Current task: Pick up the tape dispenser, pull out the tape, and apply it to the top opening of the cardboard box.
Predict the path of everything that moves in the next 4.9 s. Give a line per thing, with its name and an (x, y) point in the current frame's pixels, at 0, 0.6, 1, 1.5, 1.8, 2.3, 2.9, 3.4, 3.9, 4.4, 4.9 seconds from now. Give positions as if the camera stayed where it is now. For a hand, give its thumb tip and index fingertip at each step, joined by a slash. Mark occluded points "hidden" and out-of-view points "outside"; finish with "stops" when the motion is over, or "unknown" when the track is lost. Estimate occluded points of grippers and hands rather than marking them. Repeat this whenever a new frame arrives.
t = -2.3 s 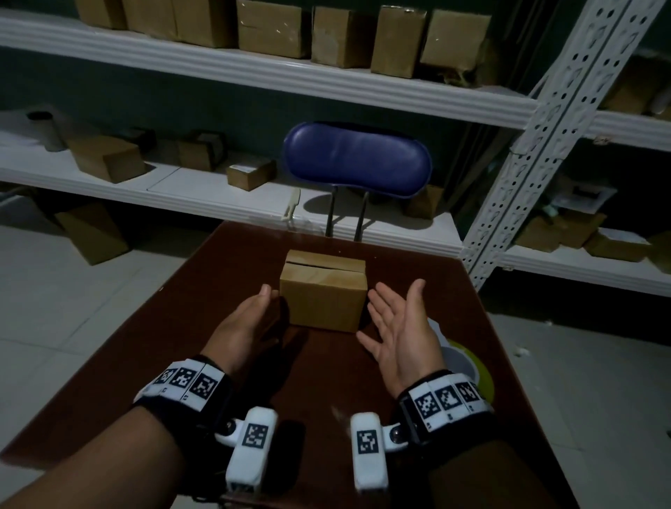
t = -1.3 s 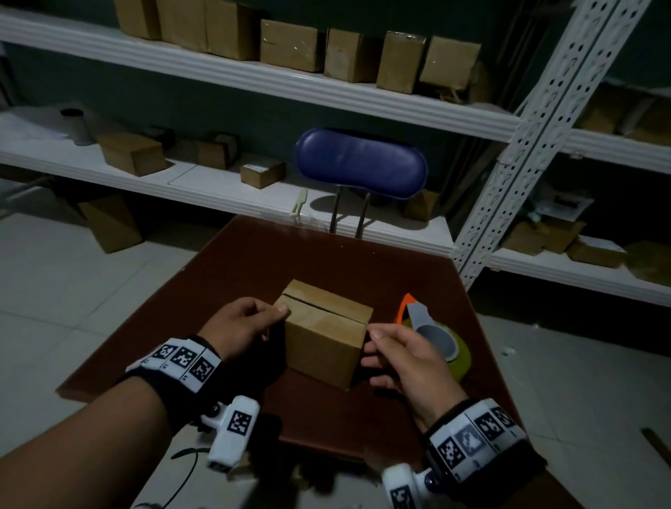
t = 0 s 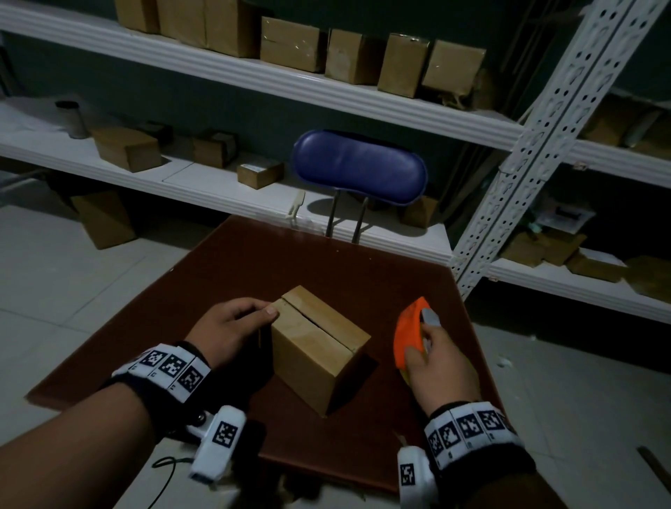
small cardboard box: (318, 346) (325, 361) (328, 361) (310, 353) stops
orange tape dispenser with tape roll: (415, 336) (416, 335) (446, 327) (424, 341) (407, 341) (397, 346) (410, 358) (416, 366) (404, 372) (390, 369) (397, 371)
left hand: (275, 308)/(281, 312) (286, 313)/(287, 304) (308, 342)/(299, 303) (325, 267)/(326, 287) (336, 291)/(341, 292) (325, 289)/(319, 281) (298, 268)/(274, 258) (282, 271)/(264, 262) (284, 282)/(262, 271) (285, 282)/(261, 277) (282, 287)/(260, 277)
right hand: (412, 345)/(423, 321) (444, 292)/(437, 309) (487, 284)/(471, 287) (466, 304)/(449, 304) (440, 313)/(428, 308) (425, 313)/(418, 318) (433, 317)/(430, 327) (438, 328)/(435, 336) (423, 331)/(418, 340) (406, 327)/(403, 335) (412, 325)/(409, 335)

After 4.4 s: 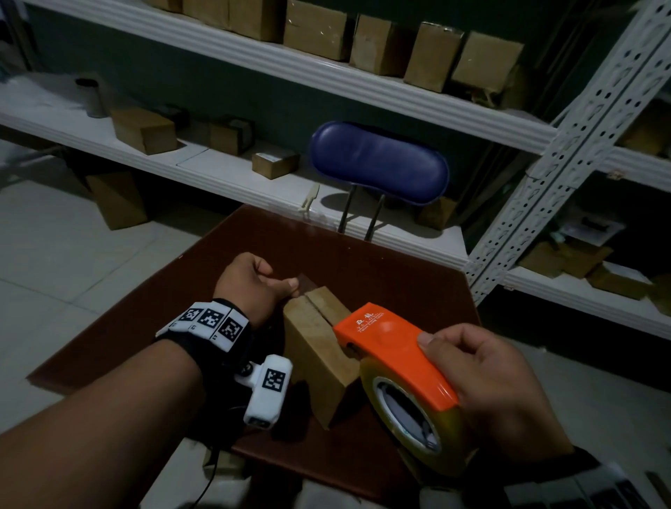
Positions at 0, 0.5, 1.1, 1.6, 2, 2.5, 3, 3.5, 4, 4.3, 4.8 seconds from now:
small cardboard box: (321, 355) (321, 355) (321, 355) (321, 355) (321, 355) (331, 369) (337, 376) (333, 377) (316, 374) (316, 370) (316, 369)
orange tape dispenser with tape roll: (406, 383) (414, 387) (408, 381) (408, 380) (409, 384) (409, 383) (416, 395) (416, 413) (384, 403) (380, 403) (381, 411)
left hand: (296, 279)/(271, 272) (293, 284)/(270, 271) (288, 290)/(262, 281) (294, 301)/(272, 303) (283, 291)/(295, 289) (330, 305)/(318, 285) (324, 303)/(317, 287) (324, 305)/(313, 296) (305, 298)/(302, 289) (322, 310)/(311, 279) (325, 316)/(312, 282)
right hand: (426, 340)/(420, 346) (433, 338)/(427, 347) (416, 323)/(422, 340) (416, 320)/(422, 341) (414, 324)/(420, 345) (418, 329)/(415, 342) (422, 335)/(413, 348) (420, 365)/(413, 359) (390, 370)/(384, 357) (388, 377)/(373, 366) (370, 362)/(368, 359)

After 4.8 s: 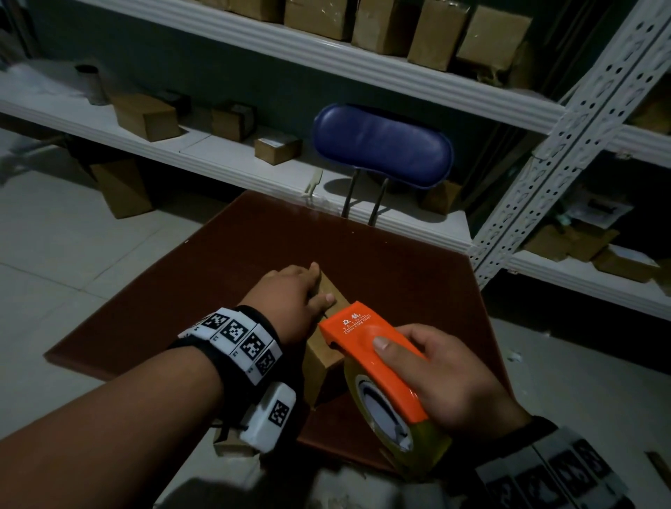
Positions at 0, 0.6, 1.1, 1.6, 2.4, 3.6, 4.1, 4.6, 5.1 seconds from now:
small cardboard box: (321, 341) (327, 343) (331, 340) (302, 320) (307, 321) (320, 329) stops
orange tape dispenser with tape roll: (384, 382) (397, 396) (409, 408) (364, 386) (373, 390) (408, 427) (381, 414) (387, 415) (396, 425)
left hand: (329, 295)/(316, 263) (334, 298)/(320, 267) (335, 295)/(320, 266) (304, 273)/(303, 257) (323, 292)/(311, 257) (326, 292)/(314, 263) stops
right hand: (374, 336)/(372, 334) (390, 347)/(384, 346) (411, 367)/(395, 358) (356, 338)/(353, 344) (365, 343)/(361, 344) (388, 376)/(386, 387) (363, 358)/(371, 392) (367, 353)/(379, 384) (380, 359)/(396, 395)

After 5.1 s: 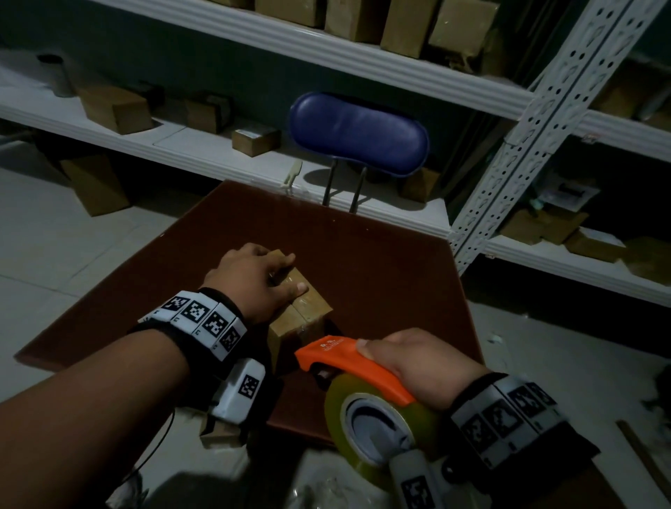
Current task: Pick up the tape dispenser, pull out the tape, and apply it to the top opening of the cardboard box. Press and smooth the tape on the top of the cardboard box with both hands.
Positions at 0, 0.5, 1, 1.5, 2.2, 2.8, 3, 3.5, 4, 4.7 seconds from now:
small cardboard box: (297, 313) (295, 315) (296, 308) (296, 310) (295, 314) (296, 313) (296, 312) (289, 329) (287, 326) (287, 320)
orange tape dispenser with tape roll: (367, 401) (360, 394) (376, 394) (378, 331) (395, 339) stops
left hand: (303, 282)/(292, 254) (301, 287)/(291, 259) (306, 278)/(293, 255) (303, 277)/(290, 252) (288, 272)/(287, 258) (290, 273)/(288, 258) (289, 272)/(286, 256) (298, 284)/(255, 264) (285, 281)/(267, 293) (252, 271)/(257, 274)
right hand: (353, 340)/(369, 374) (341, 339)/(359, 371) (353, 344)/(378, 371) (376, 335)/(398, 304) (327, 311)/(308, 344) (300, 325)/(294, 343) (304, 335)/(294, 346) (339, 276)/(343, 275) (326, 288)/(331, 285) (315, 289)/(323, 304)

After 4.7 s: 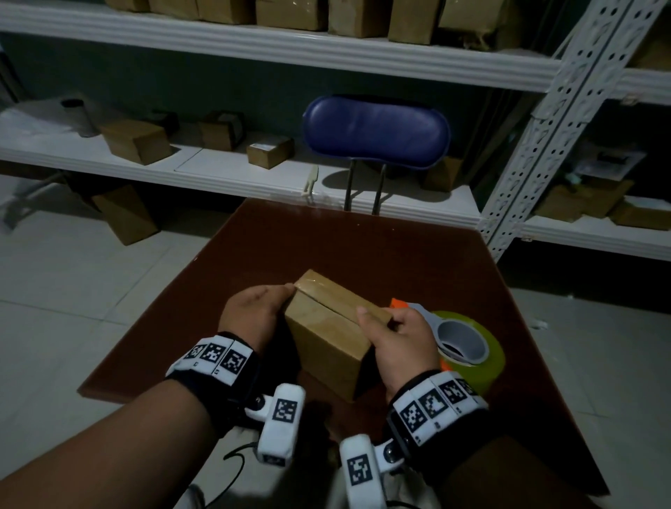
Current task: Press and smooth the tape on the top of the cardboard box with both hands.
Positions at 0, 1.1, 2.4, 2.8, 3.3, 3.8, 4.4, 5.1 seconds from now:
small cardboard box: (331, 334) (340, 346) (338, 349) (344, 345) (345, 343) (343, 341) (340, 341) (336, 335)
left hand: (291, 287)/(296, 290) (339, 307)/(324, 276) (338, 328)/(341, 297) (338, 334)/(345, 294) (336, 326)/(342, 288) (343, 323)/(323, 275) (344, 355)/(325, 277) (321, 376)/(317, 278)
right hand: (357, 301)/(365, 314) (359, 278)/(352, 294) (352, 322)/(351, 295) (351, 320)/(351, 295) (345, 356)/(344, 309) (336, 382)/(366, 296) (338, 373)/(353, 303) (352, 389)/(365, 297)

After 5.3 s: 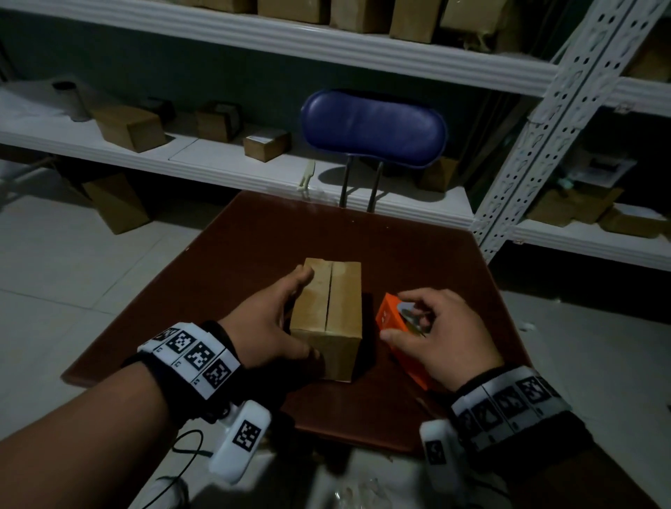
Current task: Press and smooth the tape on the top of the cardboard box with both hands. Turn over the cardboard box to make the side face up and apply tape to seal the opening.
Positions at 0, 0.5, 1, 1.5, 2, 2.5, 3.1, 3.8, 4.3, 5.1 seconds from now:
small cardboard box: (328, 318) (336, 314) (338, 311) (346, 276) stops
orange tape dispenser with tape roll: (411, 334) (417, 325) (420, 318) (440, 283) (408, 312) (397, 319) (391, 327) (404, 345) (409, 353) (427, 358)
left hand: (314, 357)/(308, 267) (320, 360)/(313, 266) (320, 356)/(315, 264) (340, 320)/(319, 246) (350, 284)/(350, 283) (343, 279)/(344, 305) (338, 304)/(345, 288) (339, 321)/(324, 327) (312, 333)/(306, 333) (305, 339)/(296, 346)
right hand: (380, 332)/(398, 294) (391, 342)/(417, 304) (412, 327)/(429, 290) (418, 282)/(444, 247) (398, 338)/(413, 272) (389, 350)/(397, 281) (381, 360)/(391, 294) (396, 364)/(397, 306) (403, 372)/(402, 313) (425, 371)/(419, 317)

